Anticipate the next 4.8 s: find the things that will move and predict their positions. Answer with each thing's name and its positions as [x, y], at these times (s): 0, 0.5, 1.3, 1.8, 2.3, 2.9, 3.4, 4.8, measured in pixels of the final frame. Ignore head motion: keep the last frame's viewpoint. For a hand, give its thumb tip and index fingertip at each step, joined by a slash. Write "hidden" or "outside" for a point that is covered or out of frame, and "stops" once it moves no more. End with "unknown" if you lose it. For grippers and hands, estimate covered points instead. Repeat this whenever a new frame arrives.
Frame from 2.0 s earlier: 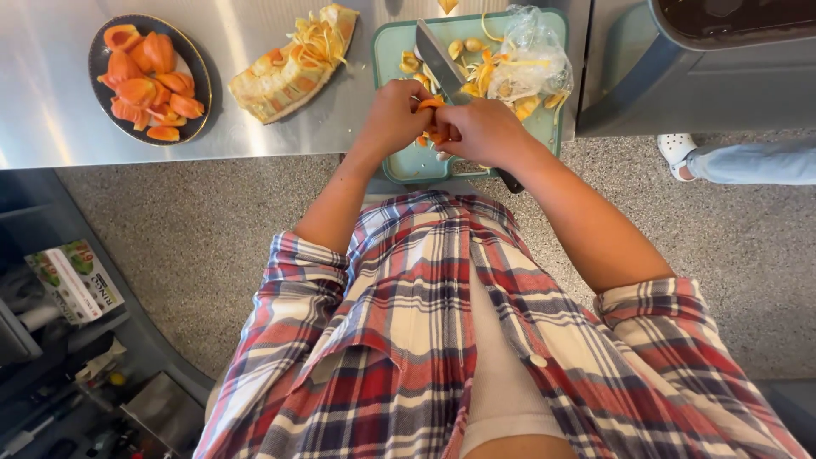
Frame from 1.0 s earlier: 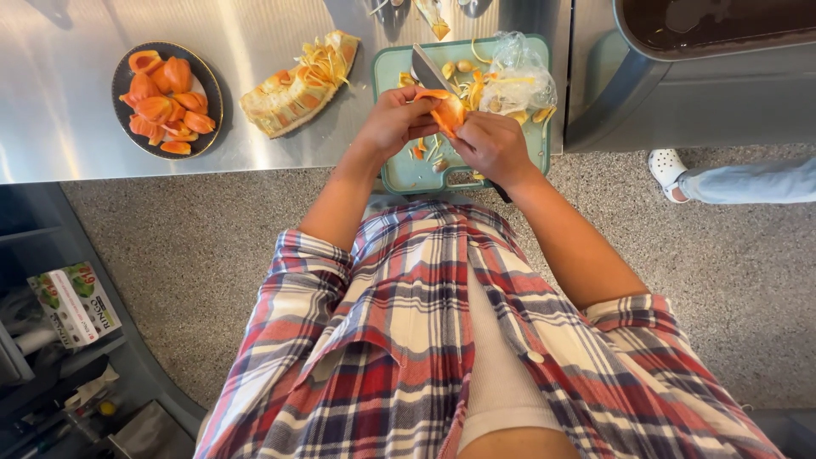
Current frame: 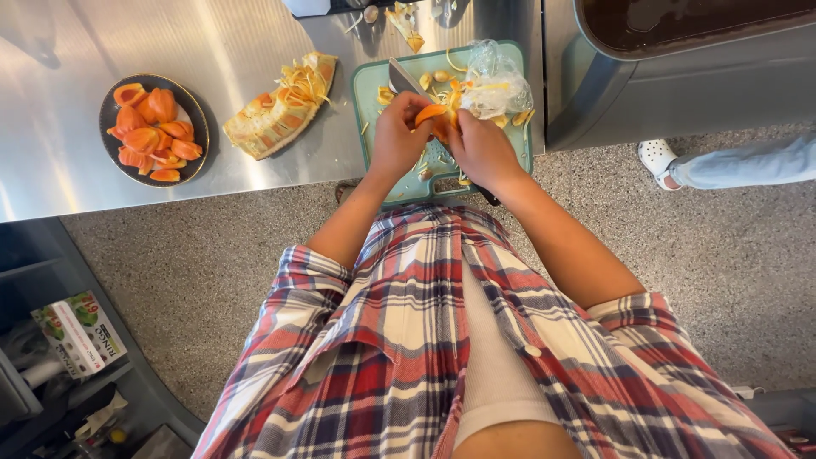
orange jackfruit pod: [433, 117] [440, 115] [443, 99] [439, 104] [445, 121] [429, 123] [473, 129] [249, 97]
small strip of orange jackfruit flesh: hidden hidden hidden [467, 110] [483, 113] [519, 125] hidden hidden
left hand: [430, 120]/[430, 107] [443, 119]/[449, 102] [429, 90]/[439, 79] [439, 106]/[442, 82] [445, 118]/[451, 110] [429, 127]/[429, 109] [474, 130]/[476, 114] [260, 104]/[250, 89]
right hand: [449, 129]/[458, 126] [453, 120]/[463, 117] [480, 92]/[474, 98] [455, 120]/[456, 117] [469, 114]/[470, 113] [526, 126]/[519, 114] outside [363, 140]/[359, 145]

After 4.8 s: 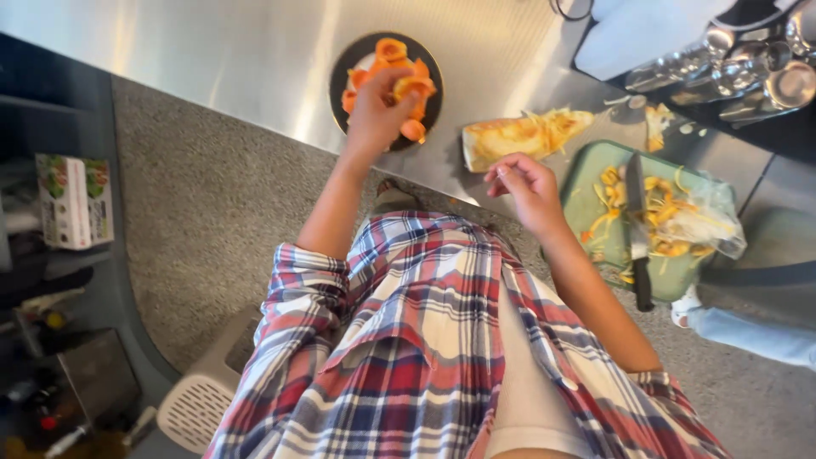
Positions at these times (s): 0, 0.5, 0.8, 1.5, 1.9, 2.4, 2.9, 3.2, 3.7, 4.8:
orange jackfruit pod: [411, 88] [343, 58] [338, 48] [348, 47] stops
jackfruit wedge with rind: [520, 138] [520, 138] [520, 138] [520, 138] [507, 115] [508, 125] [508, 132] [511, 134] [504, 143] [510, 134]
left hand: [420, 100]/[415, 82] [323, 43]/[331, 53] [331, 60]/[324, 58] [424, 82]/[421, 67] [489, 136]/[483, 95] [483, 151]/[498, 99] [512, 155]/[515, 92] [488, 156]/[495, 110] [488, 157]/[504, 109] [494, 156]/[500, 96]
right hand: [506, 171]/[497, 173] [453, 140]/[447, 144] [453, 133]/[447, 137] [487, 134]/[483, 134] [545, 141]/[546, 137] [557, 124]/[580, 100] [551, 134]/[567, 118] [554, 142]/[571, 130] [551, 135]/[555, 120] [570, 123]/[570, 113]

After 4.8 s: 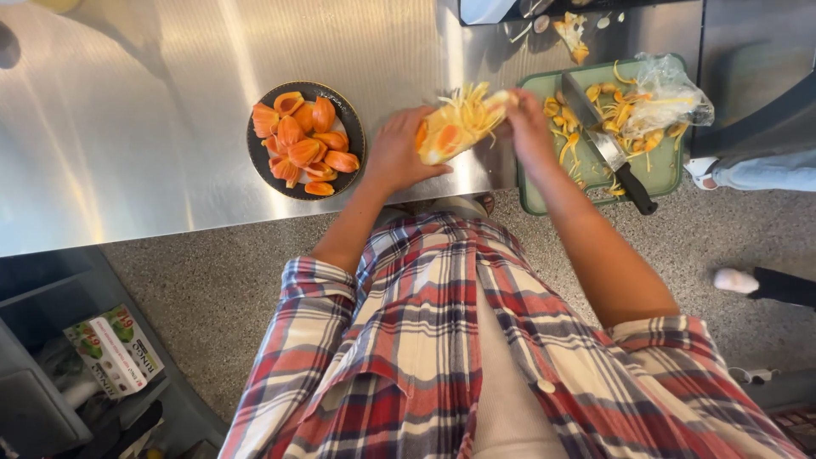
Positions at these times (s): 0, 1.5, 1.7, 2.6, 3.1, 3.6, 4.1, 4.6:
jackfruit wedge with rind: [459, 125] [437, 126] [446, 129] [447, 133] [427, 156] [411, 152] stops
left hand: [444, 167]/[428, 108] [442, 163]/[436, 145] [432, 161]/[419, 142] [432, 130]/[412, 94] [443, 169]/[413, 91] [424, 150]/[400, 87] [428, 151]/[410, 87] [416, 132]/[398, 87]
right hand: [511, 104]/[508, 92] [433, 181]/[446, 146] [439, 179]/[452, 144] [464, 134]/[465, 130] [439, 155]/[427, 87] [427, 143]/[406, 91] [438, 134]/[451, 93] [451, 132]/[443, 128]

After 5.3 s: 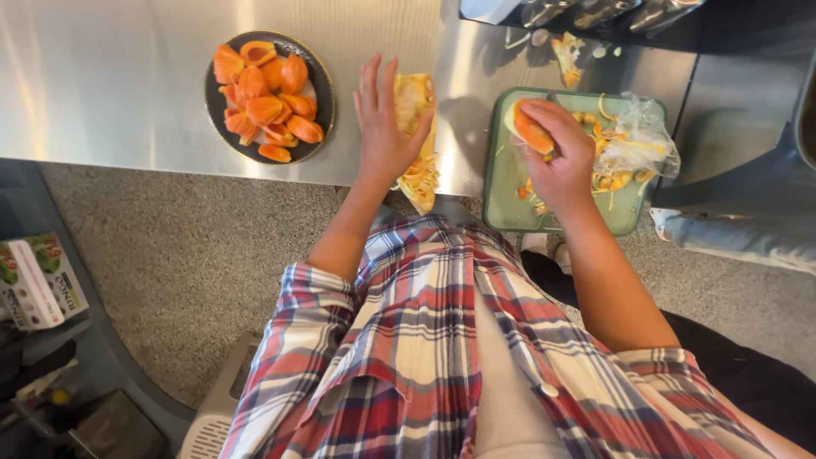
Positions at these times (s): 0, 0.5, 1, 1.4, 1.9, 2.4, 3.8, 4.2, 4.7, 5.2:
jackfruit wedge with rind: [414, 138] [234, 83] stops
orange jackfruit pod: [530, 130] [506, 130] [490, 129] [463, 125] [435, 122] [411, 117] [430, 113] [468, 101] [505, 98] [441, 101]
left hand: [429, 116]/[392, 60] [481, 132]/[492, 103] [463, 131]/[472, 101] [441, 126]/[449, 96] [411, 113]/[425, 96] [389, 112]/[404, 104] [395, 116]/[401, 109] [403, 104]/[407, 96] [392, 105]/[389, 95] [419, 112]/[427, 89]
right hand: [521, 137]/[527, 108] [493, 160]/[506, 113] [482, 155]/[490, 102] [459, 152]/[461, 103] [427, 143]/[434, 100] [404, 130]/[412, 98] [425, 112]/[428, 104] [482, 105]/[478, 92] [504, 102]/[506, 92] [436, 122]/[434, 98]

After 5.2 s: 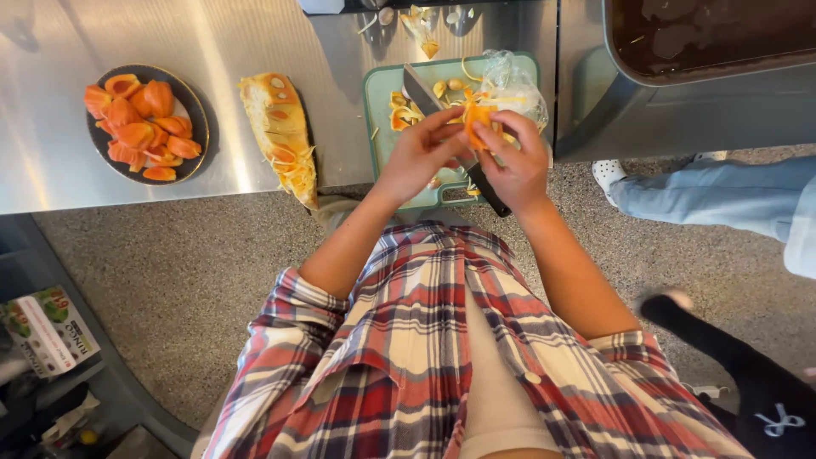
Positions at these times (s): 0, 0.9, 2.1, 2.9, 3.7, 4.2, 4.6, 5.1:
orange jackfruit pod: [479, 122] [449, 132] [444, 135] [440, 124] [440, 124] [428, 127] stops
left hand: [459, 136]/[459, 112] [442, 144]/[447, 113] [435, 146]/[437, 124] [441, 143]/[441, 117] [440, 134]/[445, 113] [427, 140]/[437, 119] [428, 141]/[437, 124] [429, 144]/[437, 130]
right hand: [477, 143]/[477, 123] [461, 145]/[461, 122] [478, 132]/[483, 122] [446, 140]/[448, 112] [444, 144]/[442, 115] [434, 143]/[434, 124] [433, 145]/[431, 119] [432, 143]/[434, 126]

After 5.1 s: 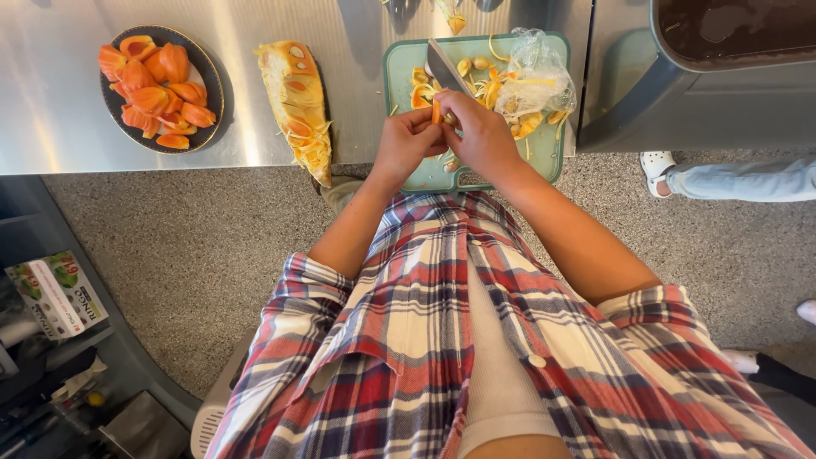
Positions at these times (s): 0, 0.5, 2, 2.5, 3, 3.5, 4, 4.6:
orange jackfruit pod: [439, 112] [437, 121] [433, 124] [430, 104] [434, 104] [432, 114] [433, 120] [422, 118]
left hand: [438, 126]/[447, 113] [437, 131]/[445, 121] [426, 132]/[435, 125] [419, 98]/[430, 92] [445, 119]/[440, 95] [443, 126]/[444, 104] [447, 128]/[448, 113] [439, 124]/[437, 114]
right hand: [442, 125]/[444, 106] [441, 128]/[440, 108] [487, 93]/[488, 92] [461, 122]/[466, 95] [451, 119]/[448, 89] [447, 128]/[442, 95] [452, 122]/[442, 103] [440, 139]/[430, 98]

